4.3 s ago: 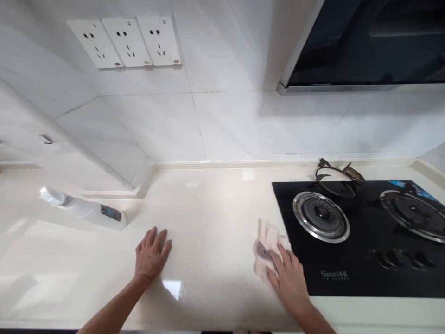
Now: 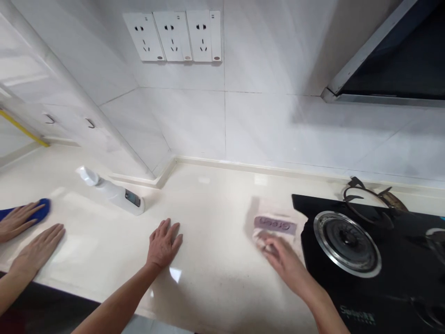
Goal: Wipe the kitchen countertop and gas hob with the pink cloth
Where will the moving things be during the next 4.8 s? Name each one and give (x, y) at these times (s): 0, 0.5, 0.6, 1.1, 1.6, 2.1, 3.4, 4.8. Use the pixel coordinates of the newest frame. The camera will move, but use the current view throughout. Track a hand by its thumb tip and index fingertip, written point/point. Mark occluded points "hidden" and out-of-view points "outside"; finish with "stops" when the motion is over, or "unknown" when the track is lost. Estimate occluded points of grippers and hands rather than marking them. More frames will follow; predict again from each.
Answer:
pink cloth with purple band: (278, 227) (250, 249) (234, 267) (273, 195) (263, 292) (281, 230) (228, 206) (267, 266)
right hand: (269, 249)/(268, 245) (232, 275)/(233, 248) (218, 305)/(216, 269) (260, 202)/(263, 192) (258, 319)/(256, 298) (277, 240)/(277, 228) (221, 214)/(222, 203) (259, 277)/(258, 264)

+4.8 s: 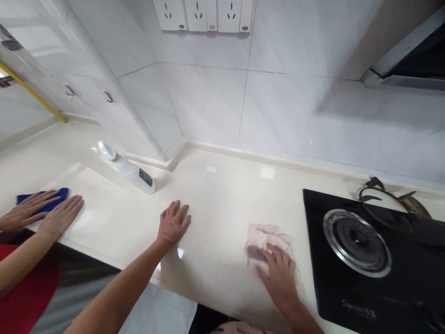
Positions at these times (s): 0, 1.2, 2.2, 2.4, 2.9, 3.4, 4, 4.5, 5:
pink cloth with purple band: (270, 252) (295, 297) (237, 284) (238, 271) (194, 266) (135, 254) (235, 292) (173, 267) (155, 259)
left hand: (187, 216)/(186, 207) (188, 214)/(187, 205) (215, 286)/(222, 266) (261, 327)/(270, 294) (215, 294)/(218, 262) (147, 254)/(145, 234) (237, 324)/(254, 309) (171, 294)/(186, 259) (151, 281)/(169, 253)
right hand: (261, 262)/(261, 250) (280, 299)/(289, 289) (312, 287)/(320, 277) (301, 284)/(318, 277) stops

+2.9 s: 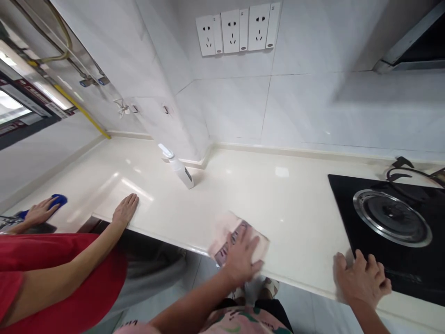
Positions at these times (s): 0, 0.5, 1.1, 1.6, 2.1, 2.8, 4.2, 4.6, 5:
pink cloth with purple band: (238, 243) (187, 235) (277, 263) (218, 246) (202, 240) (249, 256) (295, 264) (294, 257) (308, 263)
left hand: (261, 264)/(258, 238) (196, 235)/(191, 219) (284, 289)/(298, 275) (219, 269)/(229, 239) (201, 259)/(213, 235) (246, 271)/(262, 258) (302, 294)/(317, 267) (290, 271)/(301, 255) (276, 261)/(285, 237)
right hand: (340, 254)/(355, 249) (340, 255)/(356, 250) (340, 255)/(356, 250) (340, 255)/(356, 250) (339, 252)/(355, 249) (340, 253)/(353, 249) (340, 250)/(350, 245) (288, 288)/(291, 272) (314, 289)/(312, 271)

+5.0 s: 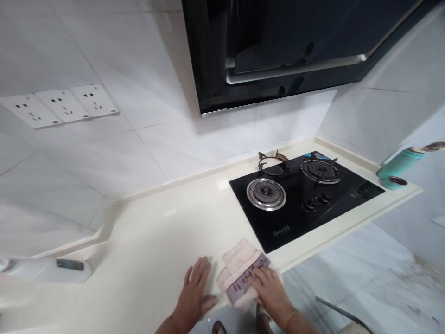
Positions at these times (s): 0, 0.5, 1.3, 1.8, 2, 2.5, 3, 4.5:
pink cloth with purple band: (245, 272) (307, 243) (299, 245) (369, 206) (361, 208) (347, 183) (341, 196) (281, 230)
left hand: (215, 298)/(212, 267) (210, 281)/(209, 263) (209, 281)/(208, 261) unknown
right hand: (257, 293)/(249, 278) (308, 256)/(302, 245) (313, 259)/(300, 246) (380, 213)/(368, 207) (376, 217)/(363, 209) (347, 182)/(351, 178) (345, 196)/(345, 191) (287, 241)/(278, 233)

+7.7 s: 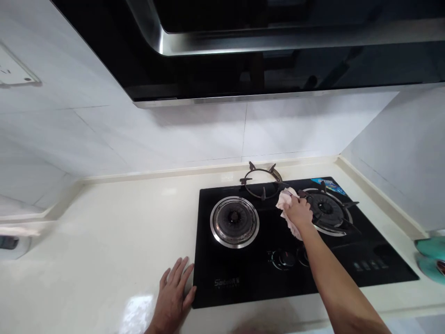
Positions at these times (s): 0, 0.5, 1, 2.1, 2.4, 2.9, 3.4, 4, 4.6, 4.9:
pink cloth with purple band: (291, 211) (260, 233) (237, 279) (262, 209) (264, 212) (264, 243) (261, 256) (208, 245) (212, 222) (222, 203)
left hand: (191, 284)/(194, 266) (191, 283)/(194, 266) (192, 284)/(195, 266) (193, 286)/(195, 267) (192, 286)/(195, 267) (193, 287)/(195, 268) (194, 289)/(195, 268) (193, 285)/(194, 265) (212, 235)/(218, 221) (222, 206)/(229, 192)
right hand: (288, 203)/(293, 197) (254, 226)/(258, 218) (237, 268)/(233, 257) (233, 202)/(236, 202) (236, 205)/(239, 203) (251, 234)/(248, 230) (231, 255)/(227, 249) (220, 223)/(217, 218) (251, 233)/(255, 225) (250, 233)/(254, 225)

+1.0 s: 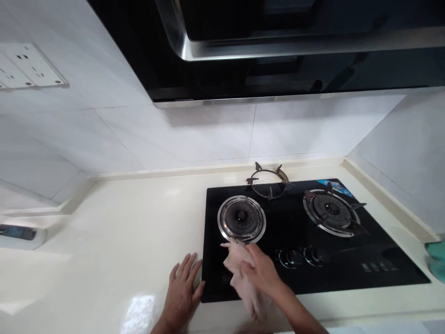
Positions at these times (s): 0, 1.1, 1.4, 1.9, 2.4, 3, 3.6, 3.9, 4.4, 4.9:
pink cloth with purple band: (243, 275) (268, 207) (270, 211) (270, 241) (267, 253) (215, 241) (218, 219) (228, 201) (243, 196) (217, 232)
left hand: (199, 279)/(201, 261) (199, 281)/(202, 263) (198, 281)/(202, 262) (199, 281)/(202, 263) (200, 284)/(202, 264) (200, 280)/(201, 260) (218, 232)/(224, 218) (228, 205)/(235, 191) (244, 198)/(247, 198) (227, 225)/(225, 218)
right hand: (244, 264)/(239, 253) (239, 200)/(241, 201) (241, 204)/(245, 202) (257, 232)/(254, 229) (237, 251)/(232, 246) (227, 220)/(224, 215) (256, 231)/(260, 224) stops

